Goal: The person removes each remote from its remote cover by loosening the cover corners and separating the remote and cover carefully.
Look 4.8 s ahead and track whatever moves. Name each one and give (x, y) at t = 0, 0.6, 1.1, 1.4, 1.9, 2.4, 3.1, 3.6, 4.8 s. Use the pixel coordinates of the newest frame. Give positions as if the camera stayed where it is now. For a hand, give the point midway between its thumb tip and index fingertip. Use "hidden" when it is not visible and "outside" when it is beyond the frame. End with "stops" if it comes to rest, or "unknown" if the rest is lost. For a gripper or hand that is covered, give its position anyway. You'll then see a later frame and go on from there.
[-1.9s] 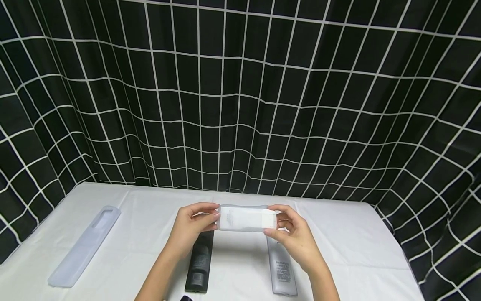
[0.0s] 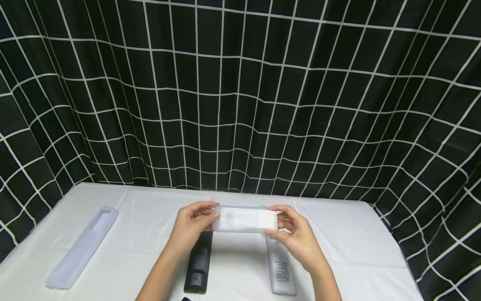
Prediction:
small white remote: (249, 219) (249, 219) (250, 219) (250, 218) (251, 218) (254, 218) (256, 219) (255, 220) (260, 225)
short translucent remote cover: (240, 219) (240, 219) (240, 219) (240, 218) (239, 218) (235, 218) (236, 219) (235, 226) (241, 245)
left hand: (231, 205) (230, 205) (230, 205) (229, 205) (228, 205) (225, 204) (227, 205) (238, 212) (248, 227)
right hand: (275, 215) (275, 215) (276, 214) (276, 214) (277, 214) (280, 215) (281, 214) (280, 208) (283, 204)

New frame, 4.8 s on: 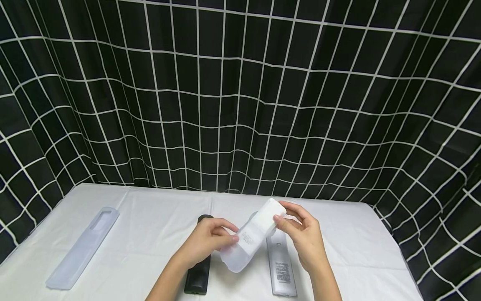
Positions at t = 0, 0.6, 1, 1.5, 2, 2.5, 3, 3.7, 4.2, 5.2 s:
small white remote: (260, 227) (261, 225) (265, 224) (266, 221) (268, 219) (270, 217) (270, 217) (268, 220) (269, 222) (273, 216)
right hand: (284, 205) (286, 203) (290, 203) (290, 202) (291, 201) (293, 200) (294, 200) (290, 200) (292, 202) (299, 200)

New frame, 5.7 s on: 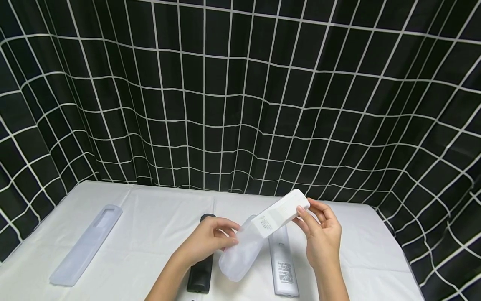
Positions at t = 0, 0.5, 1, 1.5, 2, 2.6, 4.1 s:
small white remote: (281, 213) (284, 215) (279, 223) (270, 229) (263, 234) (252, 241) (244, 249)
short translucent remote cover: (241, 249) (239, 244) (235, 238) (227, 234) (216, 232) (193, 232) (143, 245)
left hand: (249, 229) (246, 226) (241, 221) (234, 216) (223, 216) (202, 216) (156, 227)
right hand: (307, 199) (308, 199) (299, 200) (291, 202) (283, 207) (271, 212) (259, 218)

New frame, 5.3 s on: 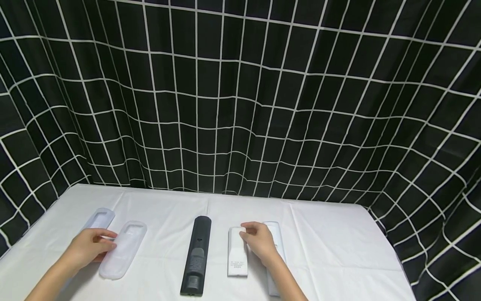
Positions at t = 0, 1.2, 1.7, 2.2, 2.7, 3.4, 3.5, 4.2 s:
left hand: (138, 233) (133, 233) (148, 230) (172, 224) (198, 219) (228, 212) (231, 212) (270, 216)
right hand: (252, 222) (260, 219) (272, 217) (283, 216) (288, 214) stops

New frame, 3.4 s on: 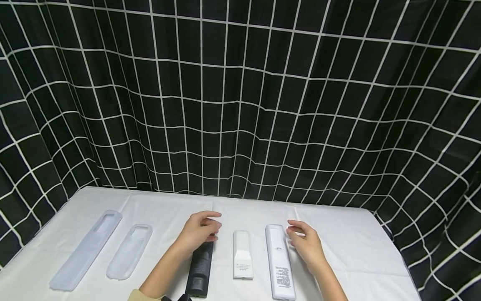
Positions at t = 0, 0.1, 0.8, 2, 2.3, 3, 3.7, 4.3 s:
long white remote in translucent cover: (280, 262) (280, 262) (280, 262) (279, 261) (279, 260) (279, 256) (278, 253) (279, 249)
left hand: (232, 214) (235, 214) (274, 219) (279, 223) (281, 222) (282, 221) (282, 219) (283, 217)

